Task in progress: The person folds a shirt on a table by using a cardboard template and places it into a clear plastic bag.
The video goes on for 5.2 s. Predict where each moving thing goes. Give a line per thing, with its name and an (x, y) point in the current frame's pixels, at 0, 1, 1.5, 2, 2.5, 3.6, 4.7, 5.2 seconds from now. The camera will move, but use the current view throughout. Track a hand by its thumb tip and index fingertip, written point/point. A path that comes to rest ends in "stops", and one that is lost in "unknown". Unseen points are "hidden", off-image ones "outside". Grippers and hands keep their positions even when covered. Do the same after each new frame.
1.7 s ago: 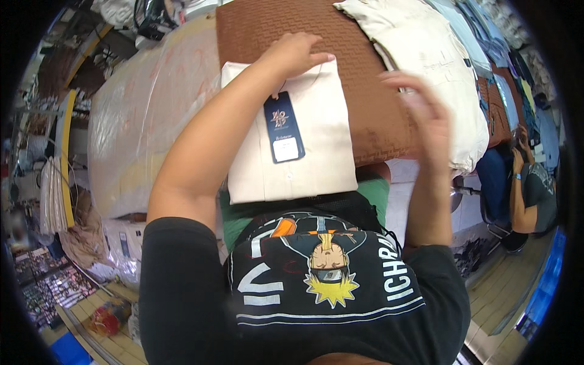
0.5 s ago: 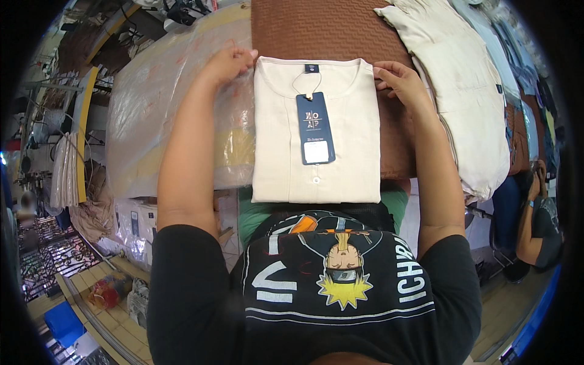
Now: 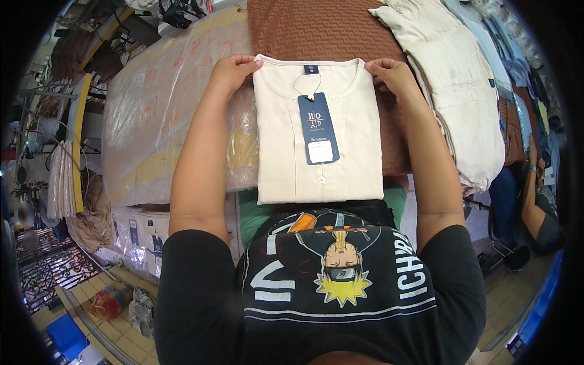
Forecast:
left hand: (261, 63)/(254, 62) (303, 54)/(296, 44) (357, 69)/(349, 62) (362, 70)/(352, 62) (361, 72)/(357, 58) (262, 77)/(255, 85) (227, 150)/(225, 145) outside
right hand: (365, 65)/(366, 68) (363, 62)/(365, 66) (361, 63)/(361, 66) (363, 61)/(362, 65) (363, 63)/(364, 64) (379, 90)/(382, 97) (389, 135)/(387, 135) outside

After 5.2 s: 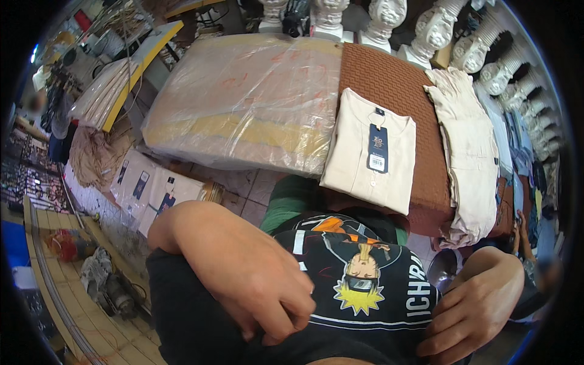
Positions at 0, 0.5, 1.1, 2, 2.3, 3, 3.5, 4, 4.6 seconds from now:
clear plastic bag: hidden (121, 227) (124, 186) (394, 77) (388, 100) (381, 122) (325, 116) (313, 106) (302, 97)
left hand: (248, 335)/(274, 330) (183, 154)/(179, 151) (110, 186)/(110, 188) (304, 64)/(310, 68) (331, 70)/(322, 53) (362, 118)/(367, 108) (373, 78)/(393, 66) (293, 7)/(289, 1) (303, 92)/(294, 93)
right hand: (454, 349)/(439, 355) (459, 230)/(449, 204) (355, 162)/(362, 150) (441, 121)/(431, 118) (413, 142)/(400, 141) (399, 144)/(396, 144) (390, 99)/(387, 90) outside (347, 191)/(332, 169)

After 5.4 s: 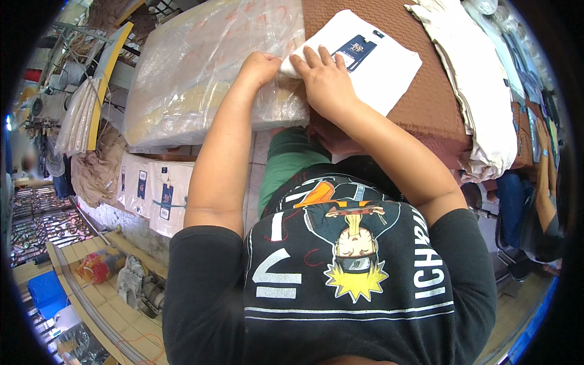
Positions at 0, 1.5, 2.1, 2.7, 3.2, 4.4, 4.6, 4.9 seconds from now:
folded cream shirt with navy tag: (356, 62) (342, 48) (332, 40) (325, 43) (314, 49) (299, 49) stops
clear plastic bag: (237, 55) (231, 56) (228, 42) (233, 39) (234, 32) (234, 22) stops
left hand: (281, 59)/(279, 61) (284, 86)/(265, 56) (266, 62)/(264, 59) (283, 67)/(276, 62) (282, 67)/(276, 63) (281, 39)/(276, 21) (279, 35)/(275, 22) (276, 31)/(271, 29)
right hand: (311, 77)/(296, 55) (329, 81)/(309, 60) (290, 56)/(284, 38) (355, 35)/(370, 23) (359, 42)/(364, 46) (332, 66)/(331, 59) (333, 66)/(331, 60) (341, 54)/(355, 57)

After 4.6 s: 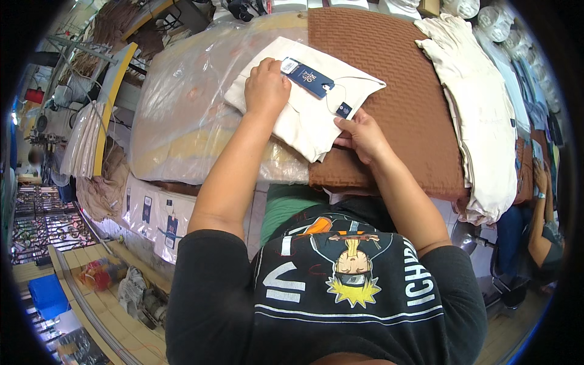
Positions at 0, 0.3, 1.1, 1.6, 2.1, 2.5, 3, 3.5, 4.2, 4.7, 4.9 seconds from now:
folded cream shirt with navy tag: (304, 96) (301, 98) (300, 98) (294, 91) (313, 109) (356, 135) (323, 81) (311, 67) (313, 70) (313, 71) (316, 67)
clear plastic bag: (237, 62) (236, 64) (239, 63) (245, 62) (281, 82) (337, 100) (322, 79) (321, 78) (321, 82) (319, 82) (320, 76)
left hand: (282, 78)/(279, 63) (279, 75)/(274, 71) (282, 70)/(279, 58) (291, 65)/(290, 61) (343, 99)/(343, 92) (384, 153)/(387, 148) (373, 139)/(378, 132) (379, 144)/(384, 126) (312, 145)/(292, 114) (300, 122)/(289, 101) (333, 102)/(331, 78)
right hand: (336, 118)/(335, 109) (345, 107)/(360, 109) (351, 112)/(360, 105) (326, 116)/(324, 116) (348, 137)/(345, 133) (374, 171)/(371, 164) (351, 111)/(344, 107) (346, 100)/(336, 95) (329, 103)/(326, 105) (329, 108)/(320, 108) (345, 122)/(330, 118)

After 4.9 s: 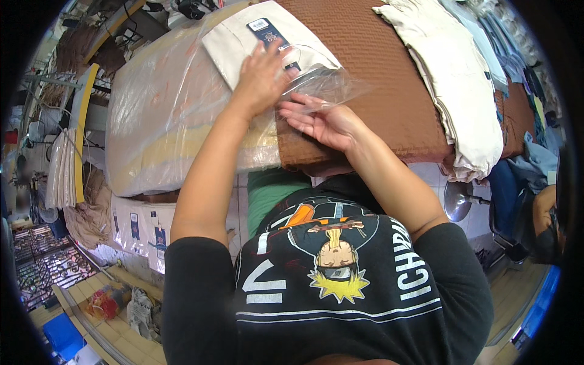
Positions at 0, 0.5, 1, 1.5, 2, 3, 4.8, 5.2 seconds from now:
folded cream shirt with navy tag: (267, 46) (262, 48) (264, 59) hidden hidden (267, 59) (332, 54) (333, 58)
clear plastic bag: (278, 57) (275, 64) (286, 79) (294, 81) (291, 81) (286, 80) (332, 85) (335, 87)
left hand: (294, 79)/(289, 56) (304, 97)/(300, 69) (255, 104)/(258, 88) unknown
right hand: (309, 98)/(295, 97) (327, 77)/(325, 50) (318, 142)/(313, 125) (297, 158)/(301, 156) (336, 133)/(333, 125) (347, 116)/(342, 120) (396, 125)/(393, 126) (403, 114)/(403, 115)

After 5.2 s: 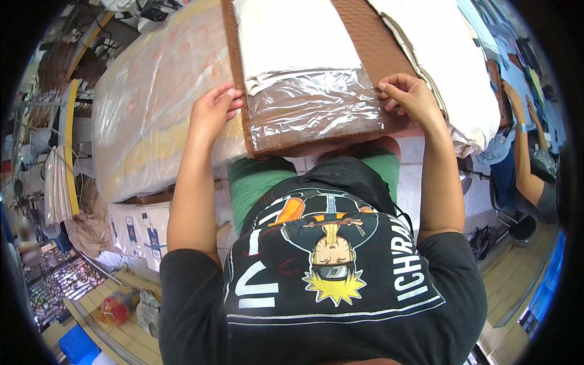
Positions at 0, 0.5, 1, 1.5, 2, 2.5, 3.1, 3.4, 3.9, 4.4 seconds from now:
folded cream shirt with navy tag: (296, 36) (296, 36) (296, 36) (295, 36) (292, 39) (300, 40) (307, 44) (310, 43) (305, 46) (292, 65)
clear plastic bag: (303, 66) (303, 63) (304, 63) (306, 60) (302, 56) (307, 56) (304, 66) (306, 65) (301, 68) (290, 87)
left hand: (231, 89)/(231, 85) (269, 86)/(251, 57) (311, 85)/(312, 76) (340, 84)/(338, 58) (338, 66)/(341, 46) (348, 72)/(349, 51) (331, 115)/(334, 84) (335, 135)/(337, 101) (340, 140)/(336, 113) (330, 171)/(323, 128)
right hand: (381, 86)/(382, 88) (376, 72)/(378, 60) (364, 97)/(365, 76) (358, 80)/(360, 78) (356, 103)/(361, 108) (348, 111)/(355, 118) (362, 79)/(366, 83) (365, 30)/(359, 18) (352, 24)/(352, 9) (341, 48)/(353, 25)

